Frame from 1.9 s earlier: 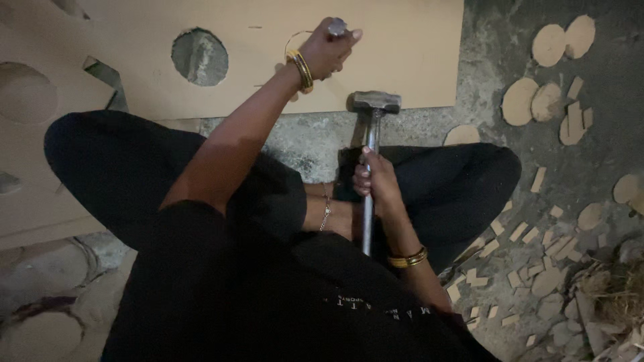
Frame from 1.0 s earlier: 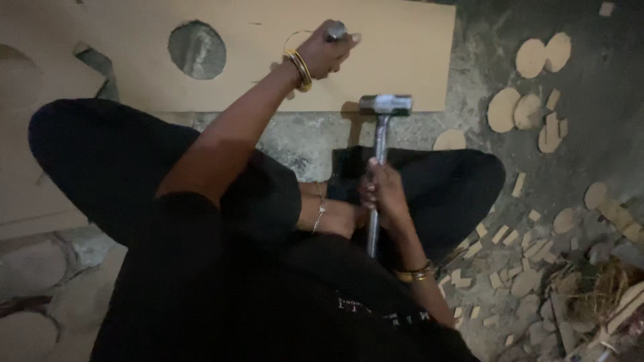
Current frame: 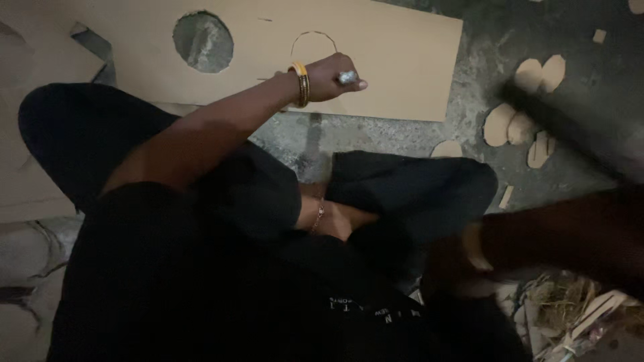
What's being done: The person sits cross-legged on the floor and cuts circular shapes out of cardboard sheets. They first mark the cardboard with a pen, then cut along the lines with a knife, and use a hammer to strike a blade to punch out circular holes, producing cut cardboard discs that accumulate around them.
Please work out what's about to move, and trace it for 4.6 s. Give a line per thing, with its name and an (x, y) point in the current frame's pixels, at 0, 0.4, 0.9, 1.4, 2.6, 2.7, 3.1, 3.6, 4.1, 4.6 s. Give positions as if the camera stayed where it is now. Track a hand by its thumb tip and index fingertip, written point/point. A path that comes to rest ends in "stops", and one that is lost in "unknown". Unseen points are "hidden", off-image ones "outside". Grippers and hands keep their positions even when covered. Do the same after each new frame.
steel hammer with metal handle: (599, 156) (386, 138) (348, 144) (348, 146) (361, 142) (360, 140) (526, 144) (363, 140) (358, 145) (530, 152)
steel chisel: (343, 77) (321, 43) (260, 36) (266, 38) (277, 39) (282, 45) (310, 61) (317, 55) (285, 48) (310, 55)
left hand: (367, 86)/(333, 84) (347, 39)/(327, 53) outside/(252, 28) (273, 8)/(263, 30) outside/(284, 30) (301, 11)/(287, 41) (334, 45)/(319, 65) (343, 45)/(327, 57) (296, 6)/(290, 35) (335, 39)/(320, 69)
right hand: (533, 176)/(503, 177) (377, 162)/(376, 180) (344, 155)/(338, 164) (343, 161)/(342, 169) (351, 163)/(357, 171) (350, 162)/(356, 169) (498, 126)/(492, 125) (350, 170)/(356, 164) (348, 169)/(354, 174) (523, 130)/(514, 126)

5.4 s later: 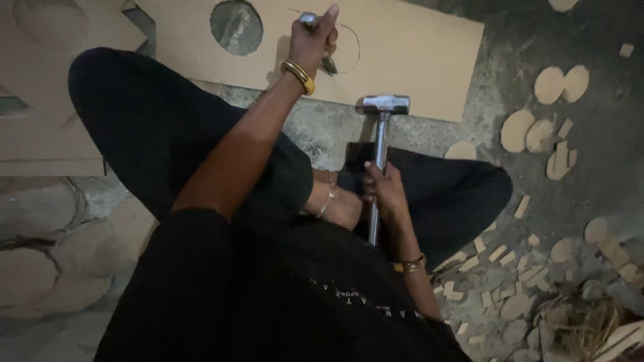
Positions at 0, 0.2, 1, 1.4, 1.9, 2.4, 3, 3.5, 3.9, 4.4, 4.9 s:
steel hammer with metal handle: (381, 143) (379, 143) (401, 133) (401, 136) (384, 69) (368, 168) (367, 168) (362, 161) (381, 97) (378, 110) (379, 108)
steel chisel: (320, 46) (320, 49) (356, 74) (247, 58) (244, 57) (252, 5) (218, 5) (162, 27) (322, 3) (335, 27) (339, 31)
long cardboard sheet with round holes: (288, 41) (288, 41) (288, 41) (288, 41) (307, 21) outside outside (232, 13) (235, 17) stops
round cardboard disc: hidden hidden (336, 48) (336, 48) (336, 48) (336, 48) (469, 77) (488, 96) stops
left hand: (336, 6)/(328, 35) (336, 12)/(331, 40) (376, 57)/(371, 64) (292, 51)/(286, 24) (281, 78)/(279, 26) (298, 33)/outside (271, 32)/outside (178, 9)/(174, 9) outside (345, 20)/(349, 19) (348, 29)/(352, 26)
right hand: (367, 163)/(373, 169) (366, 163)/(372, 171) (379, 160)/(385, 157) (380, 163)/(386, 170) (371, 97)/(375, 100) (367, 165)/(382, 172) (467, 89)/(493, 69) (347, 142)/(347, 138) (379, 101)/(378, 103) (373, 114)/(373, 119) (372, 114)/(371, 118)

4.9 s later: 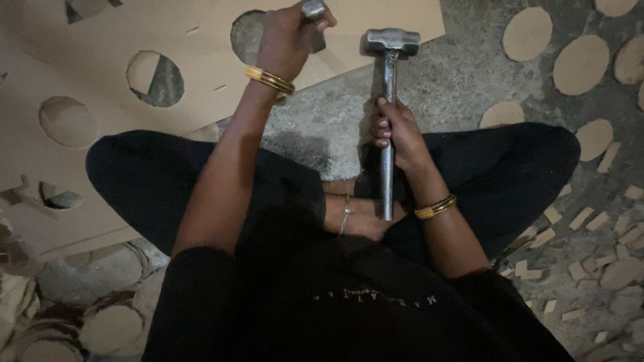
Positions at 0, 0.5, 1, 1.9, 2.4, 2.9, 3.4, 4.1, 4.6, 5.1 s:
steel hammer with metal handle: (388, 90) (609, 23) (419, 113) (380, 120) (380, 122) (390, 99) (414, 92) (399, 133) (369, 94) (375, 100)
steel chisel: (315, 27) (339, 31) (311, 14) (300, 19) (308, 24) (321, 25) (331, 22) (269, 112) (226, 84) (260, 42)
long cardboard sheet with round holes: (208, 57) (208, 57) (208, 57) (208, 57) (208, 57) (208, 57) (208, 57) (219, 88) (163, 60) (160, 66)
left hand: (323, 21)/(327, 16) (344, 31)/(343, 19) (313, 2)/outside (295, 0)/outside (311, 13)/(318, 10) (321, 28)/(327, 18) (324, 22)/(328, 13) (290, 119)/(288, 74) (254, 79)/(244, 54) (268, 41)/(264, 39)
right hand: (380, 101)/(382, 106) (606, 20)/outside (400, 142)/(404, 141) (367, 145)/(371, 143) (366, 145)/(372, 144) (383, 132)/(387, 127) (392, 106)/(398, 100) (386, 155)/(393, 159) (363, 117)/(367, 119) (364, 121)/(367, 120)

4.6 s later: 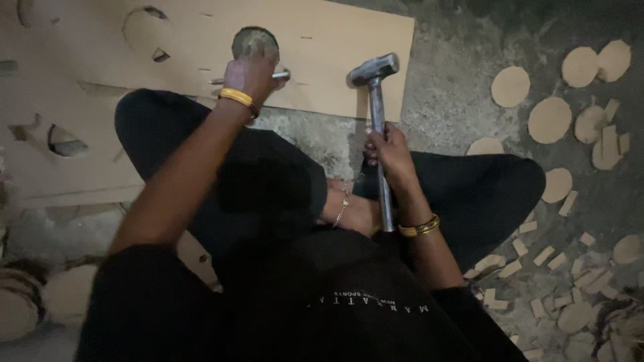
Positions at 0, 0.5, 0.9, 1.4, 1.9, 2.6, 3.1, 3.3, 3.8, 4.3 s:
steel hammer with metal handle: (377, 113) (381, 121) (380, 123) (379, 120) (591, 16) (384, 133) (384, 132) (416, 88) (382, 72) (384, 136)
steel chisel: (252, 78) (295, 47) (304, 49) (317, 52) (345, 48) (314, 30) (324, 38) (339, 33) (351, 42) (316, 28)
left hand: (278, 80)/(274, 57) (302, 47)/(299, 45) (311, 52)/(307, 47) (322, 59)/(324, 50) (348, 55)/(346, 42) (319, 30)/(320, 25) (329, 42)/(332, 37) (338, 43)/(341, 33) (344, 43)/(355, 27) (320, 15)/(323, 11)
right hand: (370, 131)/(372, 133) (368, 136)/(371, 136) (367, 138)/(372, 138) (367, 136)/(371, 141) (559, 70)/(581, 58) (371, 156)/(376, 155) (371, 156)/(376, 154) (402, 128)/(406, 133) (385, 109)/(396, 94) (372, 163)/(376, 161)

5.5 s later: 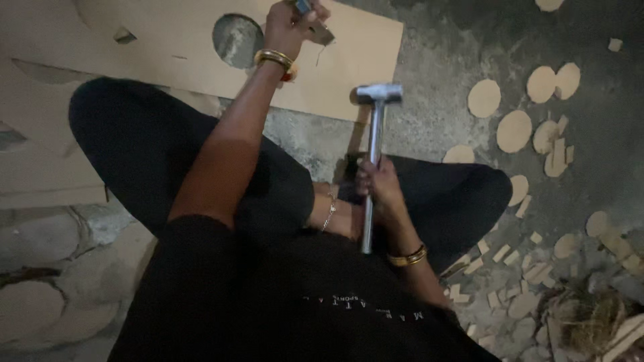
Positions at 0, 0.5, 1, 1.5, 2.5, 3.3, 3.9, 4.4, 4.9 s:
steel hammer with metal handle: (374, 137) (416, 104) (391, 72) (374, 145) (383, 142) (549, 152) (386, 154) (499, 128) (407, 138)
steel chisel: (313, 21) (345, 20) (354, 27) (339, 23) (365, 30) (378, 41) (357, 38) (383, 56) (383, 66)
left hand: (323, 8)/(325, 7) (351, 26)/(353, 26) (358, 30)/(364, 23) (339, 10)/(341, 10) (384, 25)/(377, 31) (405, 41)/(383, 41) (387, 15)/(373, 36) (408, 59)/(386, 59) (407, 67)/(393, 63)
right hand: (364, 162)/(368, 163) (393, 145)/(396, 147) (383, 116)/(395, 101) (358, 172)/(365, 177) (367, 173)/(374, 179) (562, 127)/(566, 131) (372, 185)/(380, 191) (466, 159)/(464, 147) (384, 168)/(389, 164)

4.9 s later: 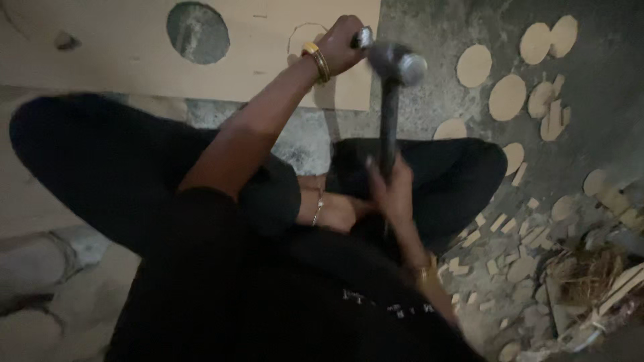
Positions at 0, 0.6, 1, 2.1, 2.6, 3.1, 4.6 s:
steel hammer with metal handle: (388, 121) (406, 121) outside (519, 109) (598, 150) (373, 138) (533, 120)
steel chisel: (357, 41) (354, 35) (360, 58) (337, 32) (351, 58) (299, 22) (307, 47)
left hand: (383, 40)/(368, 36) (381, 43)/(365, 39) (379, 62)/(358, 64) (366, 30)/(345, 41) (372, 59)/(346, 67) outside/(312, 11) (330, 33)/(311, 51)
right hand: (367, 154)/(372, 149) (386, 157)/(392, 160) (590, 166)/(601, 162) (461, 157)/(450, 172) (536, 176)/(516, 187) (370, 166)/(368, 176) (380, 125)/(390, 121)

